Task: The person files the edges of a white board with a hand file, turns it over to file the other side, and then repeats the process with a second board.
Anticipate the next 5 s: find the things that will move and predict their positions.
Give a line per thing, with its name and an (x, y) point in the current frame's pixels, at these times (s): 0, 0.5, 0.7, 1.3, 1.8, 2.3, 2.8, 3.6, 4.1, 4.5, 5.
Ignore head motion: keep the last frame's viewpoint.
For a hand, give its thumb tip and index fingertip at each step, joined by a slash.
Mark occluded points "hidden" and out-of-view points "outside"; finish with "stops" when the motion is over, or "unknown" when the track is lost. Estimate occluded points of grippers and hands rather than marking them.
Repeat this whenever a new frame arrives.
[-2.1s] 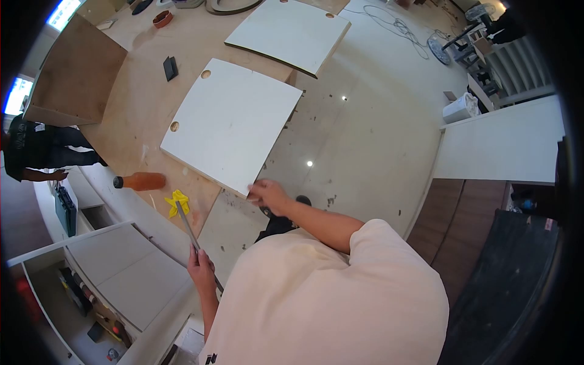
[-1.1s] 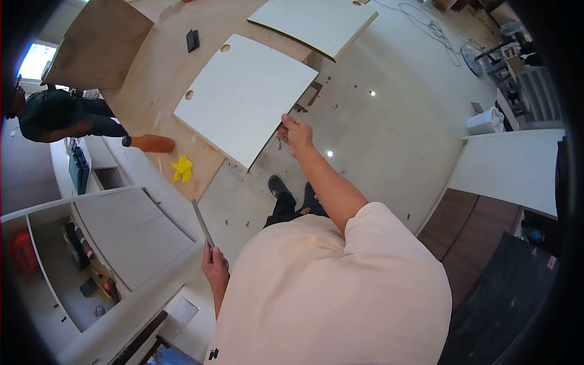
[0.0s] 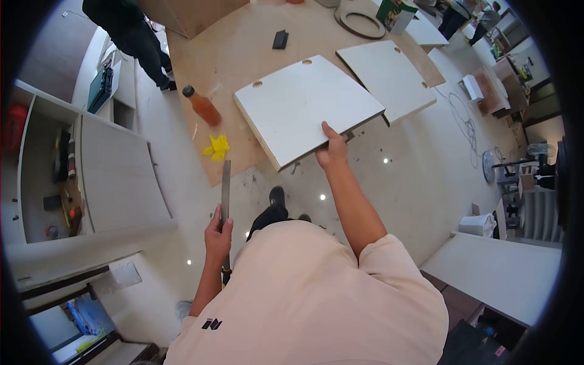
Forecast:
white board with two round holes: (308, 108) (399, 96) (424, 119) (421, 81) (352, 70) (293, 117) (292, 133) (291, 133) (291, 123) (291, 123) (283, 129)
hand file with black and yellow handle: (224, 217) (245, 123) (250, 102) (248, 57) (243, 61) stops
left hand: (230, 219)/(221, 206) (250, 105)/(244, 100) (255, 82)/(249, 78) (264, 47)/(259, 43) (296, 61)/(299, 61) (258, 152)/(255, 149) (292, 174)/(289, 170) (261, 184)/(247, 189) (274, 183)/(265, 185) (271, 187)/(266, 185) (273, 197)/(271, 191)
right hand: (324, 122)/(322, 118) (433, 149)/(427, 136) (450, 180)/(447, 169) (454, 121)/(446, 115) (403, 81)/(392, 75) (313, 74)/(317, 78) (274, 90)/(277, 83) (333, 98)/(333, 90) (325, 91)/(326, 78) (308, 139)/(298, 117) (245, 152)/(232, 143)

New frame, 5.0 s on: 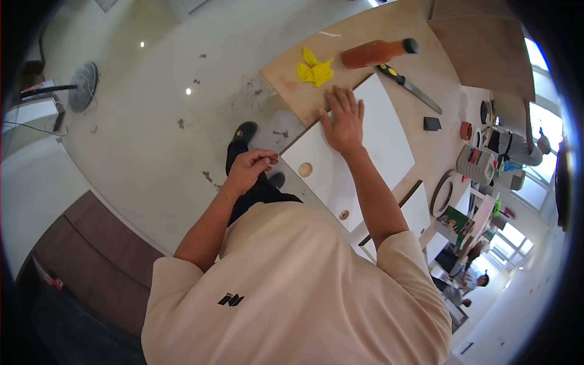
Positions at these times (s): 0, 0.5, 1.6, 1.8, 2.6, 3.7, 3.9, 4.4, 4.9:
white board with two round holes: (352, 153) (363, 147) (366, 160) (359, 158) (356, 158) (350, 141) (353, 143) (353, 147) (348, 166)
hand file with black and yellow handle: (412, 88) (412, 88) (382, 142) (302, 165) (210, 145) (251, 119) (240, 132) (214, 173) (229, 187)
left hand: (268, 159)/(274, 152) (337, 146)/(346, 139) (382, 149)/(373, 156) (289, 196)/(289, 178) (206, 158)/(214, 139) (254, 124)/(252, 116) (246, 132)/(245, 123) (215, 185)/(224, 180) (232, 195)/(233, 177)
right hand: (320, 112)/(328, 92) (371, 148)/(388, 141) (383, 158)/(397, 155) (382, 158)/(397, 155) (328, 154)/(352, 147) (348, 142)/(369, 138) (348, 142)/(370, 139) (347, 139)/(369, 137) (309, 175)/(306, 145)

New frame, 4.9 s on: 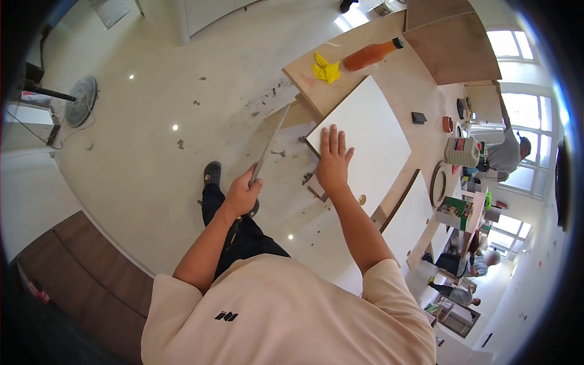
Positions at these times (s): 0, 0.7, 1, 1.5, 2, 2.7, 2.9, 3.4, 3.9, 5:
hand file with black and yellow handle: (255, 173) (282, 178) (291, 170) (277, 185) (278, 180) (289, 181) (280, 180) (276, 185) (241, 185) (278, 181)
left hand: (260, 179)/(260, 162) (279, 187)/(282, 174) (292, 179)/(291, 163) (276, 193)/(276, 180) (281, 185)/(279, 173) (291, 186)/(290, 172) (282, 187)/(280, 174) (278, 193)/(277, 180) (241, 186)/(246, 173) (278, 189)/(279, 174)
right hand: (329, 160)/(326, 130) (338, 125)/(355, 115) unknown

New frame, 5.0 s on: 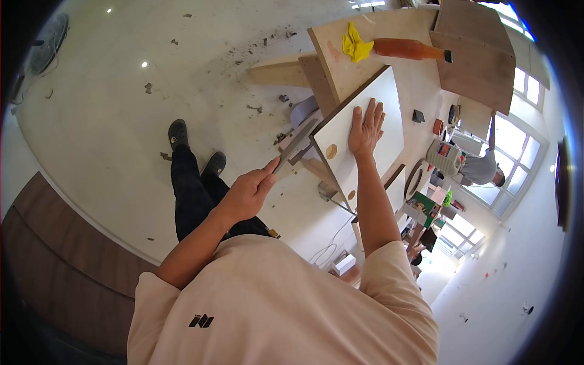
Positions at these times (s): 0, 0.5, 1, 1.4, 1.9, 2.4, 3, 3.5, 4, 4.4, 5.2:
hand file with black and yellow handle: (275, 168) (274, 163) (272, 155) (298, 156) (220, 165) (225, 167) (267, 171) (293, 172) (295, 175) (293, 172) (282, 157)
left hand: (274, 179)/(276, 158) (274, 172)/(274, 153) (274, 163)/(273, 144) (300, 164)/(301, 141) (222, 171)/(221, 155) (225, 175)/(227, 158) (267, 180)/(268, 160) (296, 180)/(290, 162) (298, 182)/(292, 162) (297, 175)/(291, 155) (283, 166)/(283, 145)

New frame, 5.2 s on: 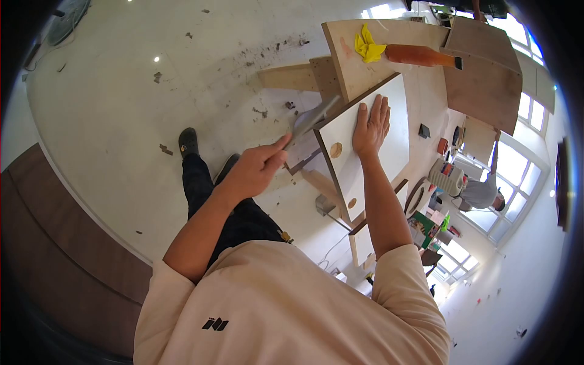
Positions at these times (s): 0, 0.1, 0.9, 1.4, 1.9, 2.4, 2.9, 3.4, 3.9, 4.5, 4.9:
hand file with black and yellow handle: (284, 148) (275, 149) (304, 149) (178, 154) (234, 191) (269, 174) (307, 176) (298, 174) (280, 160) (306, 147) (304, 145)
left hand: (283, 157)/(286, 136) (275, 158)/(278, 138) (304, 158)/(312, 133) (180, 159)/(177, 143) (240, 201)/(232, 173) (263, 189)/(273, 166) (300, 188)/(313, 169) (290, 187)/(308, 167) (271, 175)/(290, 153) (295, 159)/(319, 144) (295, 157)/(317, 142)

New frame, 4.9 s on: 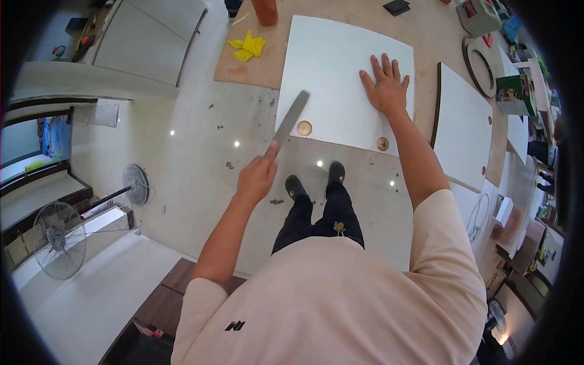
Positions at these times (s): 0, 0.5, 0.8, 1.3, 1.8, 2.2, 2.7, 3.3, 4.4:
hand file with black and yellow handle: (272, 151) (288, 136) (269, 162) (300, 162) (310, 161) (288, 210) (305, 178) (317, 145) (350, 157)
left hand: (276, 163)/(276, 142) (291, 148)/(294, 126) (274, 173)/(273, 153) (303, 175)/(303, 153) (316, 173)/(313, 151) (297, 215)/(284, 199) (312, 187)/(306, 169) (320, 160)/(319, 139) (353, 166)/(352, 144)

